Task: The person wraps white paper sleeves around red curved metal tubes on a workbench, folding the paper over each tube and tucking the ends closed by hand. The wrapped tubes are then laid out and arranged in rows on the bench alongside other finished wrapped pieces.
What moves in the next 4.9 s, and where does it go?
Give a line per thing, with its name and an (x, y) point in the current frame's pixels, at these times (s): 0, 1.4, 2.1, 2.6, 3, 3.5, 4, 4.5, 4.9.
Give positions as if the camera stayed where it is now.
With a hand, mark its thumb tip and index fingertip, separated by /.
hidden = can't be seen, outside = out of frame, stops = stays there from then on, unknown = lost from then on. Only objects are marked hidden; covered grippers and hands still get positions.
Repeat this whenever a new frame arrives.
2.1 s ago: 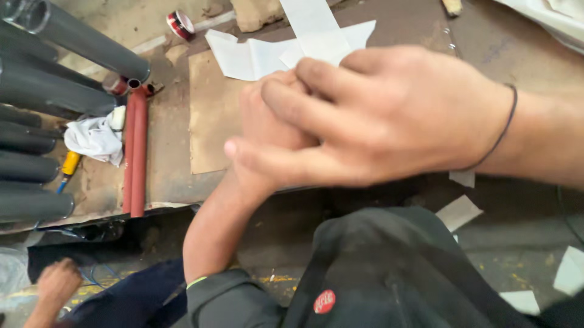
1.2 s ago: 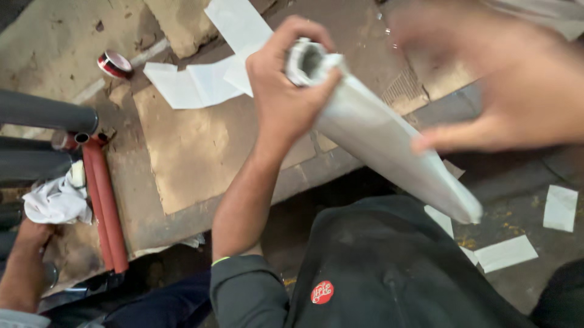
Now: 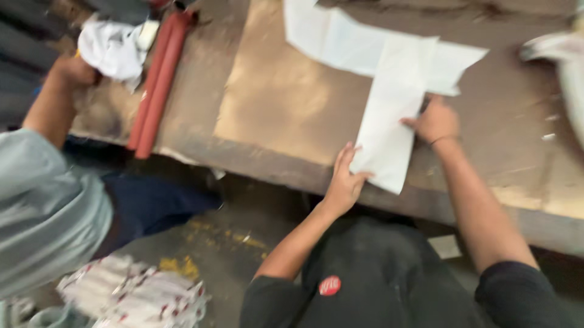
white paper sleeve: (394, 114) (342, 53) (325, 67) (327, 100) (331, 45) (340, 69) (378, 88) (396, 104) (376, 107)
red curved metal tube: (162, 84) (162, 84) (162, 84) (175, 91) (201, 88) (380, 132) (453, 243) (438, 240) (417, 239)
left hand: (362, 176)/(368, 172) (312, 109)/(287, 89) (318, 165)/(309, 138) (323, 158)/(322, 138) (311, 166)/(313, 150) (333, 167)/(333, 165) (404, 161)/(402, 160) (416, 175)/(424, 174) (420, 175)/(429, 174)
right hand: (401, 122)/(428, 107) outside (230, 140)/(224, 126) (138, 136)/(130, 156) (170, 116)/(175, 118) (375, 217)/(394, 205) (431, 316)/(441, 297) (423, 303)/(433, 284) (419, 299)/(425, 276)

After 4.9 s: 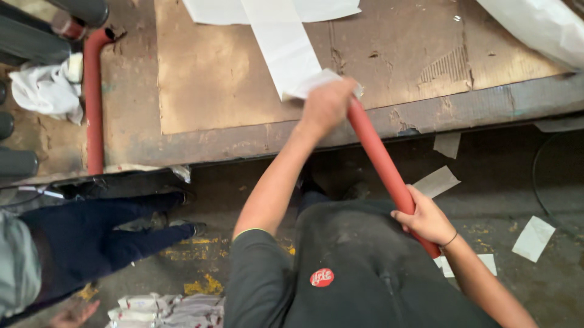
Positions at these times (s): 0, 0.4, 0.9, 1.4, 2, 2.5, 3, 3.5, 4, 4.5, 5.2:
white paper sleeve: (283, 46) (291, 67) (320, 99) (302, 95) (294, 83) (299, 83) (300, 76) (304, 87) (264, 75) (300, 30) (255, 79)
red curved metal tube: (381, 164) (392, 181) hidden hidden hidden hidden hidden hidden hidden hidden hidden
left hand: (348, 96)/(354, 91) (368, 158)/(374, 153) (400, 210)/(404, 208) (335, 160)/(354, 134) (348, 152)/(369, 131) (339, 157)/(362, 126) (347, 126)/(354, 111) (366, 112)/(363, 94) (338, 107)/(338, 98) (316, 50)/(308, 13) (313, 100)/(316, 87)
right hand: (393, 213)/(392, 191) (389, 171)/(377, 170) (419, 149)/(390, 143) (375, 185)/(365, 168) (370, 167)/(367, 160) (364, 178)/(365, 159) (359, 163)/(376, 148) (383, 172)/(398, 108) (345, 138)/(354, 99) (350, 88)/outside (369, 122)/(372, 104)

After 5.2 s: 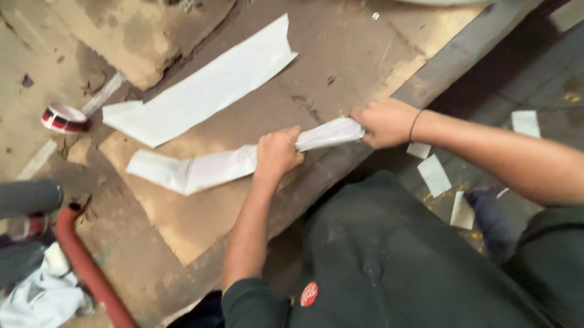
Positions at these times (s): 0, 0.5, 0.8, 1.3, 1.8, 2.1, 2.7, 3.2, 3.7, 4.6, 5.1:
white paper sleeve: (242, 162) (238, 153) (238, 148) (233, 151) (222, 167) (217, 182) (214, 194) (232, 181) (231, 235) (370, 221) (501, 269)
left hand: (301, 147)/(298, 135) (348, 162)/(341, 139) (353, 164)/(338, 149) (341, 170)/(337, 154) (344, 177)/(340, 164) (349, 183)/(350, 163) (344, 185)/(342, 174) (328, 195)/(296, 176) (203, 205)/(187, 181) (323, 173)/(333, 147) (347, 197)/(429, 173)
right hand: (364, 137)/(355, 120) (365, 157)/(363, 152) (372, 166)/(369, 151) (362, 163)/(365, 158) (358, 177)/(372, 139) (340, 173)/(333, 153) (348, 177)/(342, 156) (340, 190)/(337, 182) (394, 167)/(385, 147) (326, 227)/(315, 202) (358, 233)/(359, 207)

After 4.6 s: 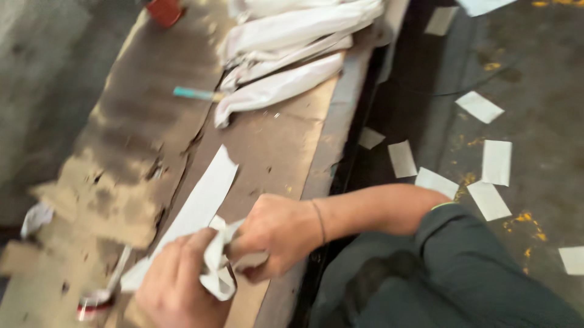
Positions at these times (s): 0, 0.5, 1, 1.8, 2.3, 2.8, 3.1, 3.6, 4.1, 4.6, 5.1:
white paper sleeve: (224, 260) (263, 245) (235, 260) (264, 296) (281, 158) (181, 205) stops
white paper sleeve: (196, 208) (196, 208) (196, 208) (196, 208) (196, 208) (194, 222) (184, 249) (182, 267) (189, 278) (283, 251) (215, 242)
left hand: (225, 245)/(211, 228) (255, 252)/(273, 213) (218, 280)/(223, 263) outside (241, 274)/(223, 280) (249, 265)/(235, 268) (248, 266)/(230, 270) (249, 268)/(237, 268) (256, 255)/(265, 239) (202, 254)/(200, 251) (161, 240)/(134, 249)
right hand: (250, 280)/(230, 266) (274, 273)/(265, 254) (277, 272)/(245, 257) (296, 265)/(291, 255) (359, 151)/(370, 141) (236, 165)/(239, 155) (224, 197)/(219, 195) (243, 226)/(236, 225) (266, 246)/(259, 244) (380, 245)/(376, 244) (267, 263)/(261, 262)

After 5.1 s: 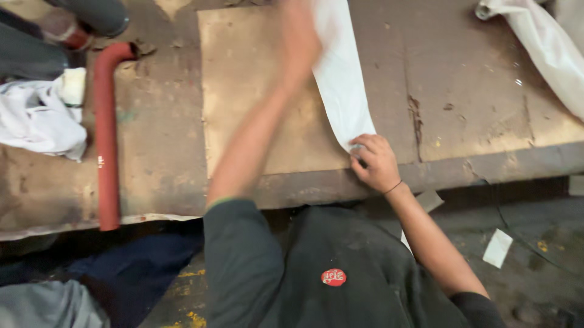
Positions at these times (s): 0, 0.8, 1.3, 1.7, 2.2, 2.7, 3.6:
white paper sleeve: (345, 87) (335, 101) (335, 101) (335, 101) (335, 101) (334, 95) (333, 76)
red curved metal tube: (107, 137) (107, 137) (96, 114) (154, 110) (397, 92) (435, 115) (415, 122)
left hand: (328, 15)/outside (211, 163)/(191, 159) (206, 166)/(188, 158) (200, 170)/(178, 163) (344, 186)/(330, 157) (332, 172)/(334, 163) (354, 166)/(343, 168)
right hand: (353, 158)/(353, 153) (109, 208)/(118, 220) (92, 173)/(86, 192) (173, 148)/(188, 151) (410, 176)/(408, 169) (454, 188)/(441, 189) (442, 179)/(424, 192)

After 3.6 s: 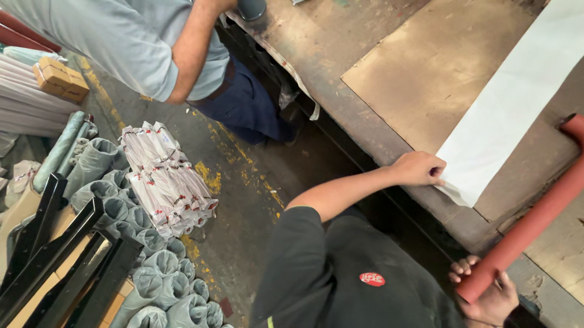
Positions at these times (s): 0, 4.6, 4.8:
white paper sleeve: (516, 100) (462, 114) (474, 98)
left hand: (440, 185)/(430, 176) (411, 146)/(424, 136) (407, 144)/(420, 134)
right hand: (503, 273)/(472, 266) (441, 193)/(469, 180) (443, 204)/(476, 190)

